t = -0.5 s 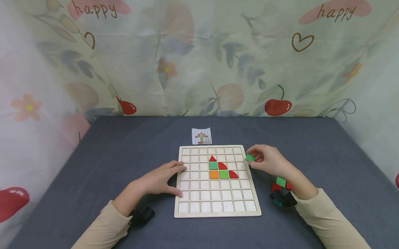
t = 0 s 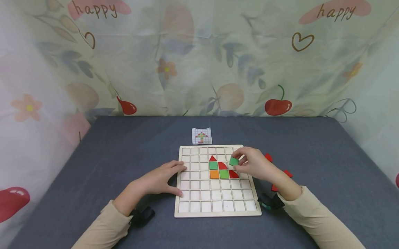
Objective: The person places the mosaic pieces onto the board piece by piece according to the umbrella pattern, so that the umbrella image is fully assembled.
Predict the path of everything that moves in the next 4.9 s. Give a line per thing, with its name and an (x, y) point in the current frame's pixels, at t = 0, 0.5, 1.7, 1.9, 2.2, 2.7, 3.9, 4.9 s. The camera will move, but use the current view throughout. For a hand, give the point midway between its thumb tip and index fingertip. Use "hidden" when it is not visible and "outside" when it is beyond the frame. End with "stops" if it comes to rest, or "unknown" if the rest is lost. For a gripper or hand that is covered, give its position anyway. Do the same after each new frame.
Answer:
green square tile: (234, 162) (221, 166) (205, 174) stops
red quarter-circle tile: (269, 157) (269, 157) (269, 157) (269, 157) (269, 157) (269, 157) (268, 156) (259, 152)
right hand: (232, 162) (221, 166) (205, 173) (204, 174) (204, 174) (210, 168) (262, 156) (253, 152)

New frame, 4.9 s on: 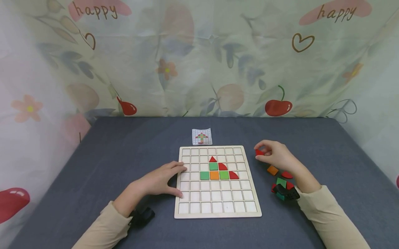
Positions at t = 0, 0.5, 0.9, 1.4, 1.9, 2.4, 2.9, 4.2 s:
red quarter-circle tile: (259, 153) (244, 155) (233, 157) (219, 161) (210, 163) (206, 165) stops
right hand: (253, 153) (240, 154) (231, 158) (219, 160) (210, 161) (206, 163) (205, 164) (218, 157)

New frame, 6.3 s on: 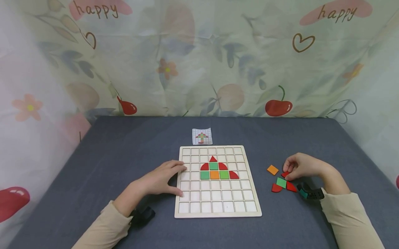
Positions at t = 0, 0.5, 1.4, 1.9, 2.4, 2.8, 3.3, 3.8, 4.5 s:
red quarter-circle tile: (286, 174) (284, 168) (258, 159) (246, 159) (233, 165) (223, 167) (210, 171) (199, 173) (196, 176)
right hand: (282, 174) (281, 169) (253, 160) (240, 159) (231, 160) (221, 162) (209, 166) (200, 168) (197, 172)

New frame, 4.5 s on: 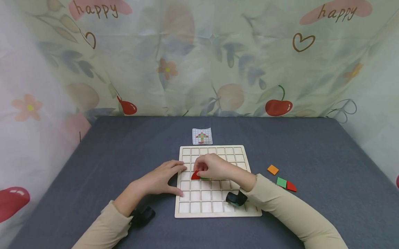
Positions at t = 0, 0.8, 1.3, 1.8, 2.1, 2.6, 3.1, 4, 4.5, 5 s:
green square tile: (282, 183) (282, 183) (282, 183) (282, 183) (282, 182) (281, 180) (272, 173) (249, 169) (240, 173) (232, 177)
right hand: (197, 171) (205, 165) (239, 158) (271, 173) (278, 181) (277, 180) (269, 172) (247, 170) (238, 173) (231, 176)

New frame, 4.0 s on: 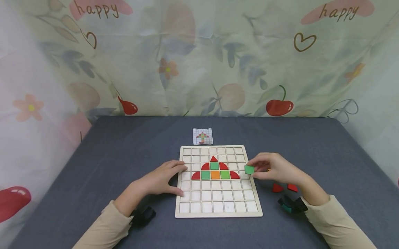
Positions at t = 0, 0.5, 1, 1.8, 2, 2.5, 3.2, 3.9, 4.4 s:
green square tile: (249, 169) (241, 173) (233, 177) (221, 182) (218, 184) stops
right hand: (247, 170) (239, 173) (232, 177) (221, 182) (218, 183) (217, 184) (236, 167) (265, 166) (269, 170)

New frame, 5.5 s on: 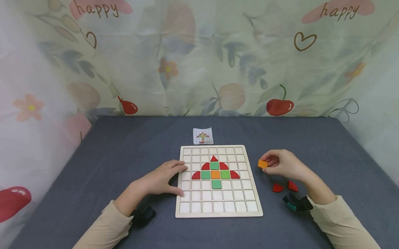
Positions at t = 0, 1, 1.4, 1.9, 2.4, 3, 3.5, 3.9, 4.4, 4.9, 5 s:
orange square tile: (263, 164) (243, 171) (235, 177) (228, 183) (222, 189) (218, 195) stops
right hand: (260, 165) (242, 172) (234, 177) (226, 183) (221, 189) (218, 194) (219, 192) (244, 177) (270, 183) (273, 185) (272, 185)

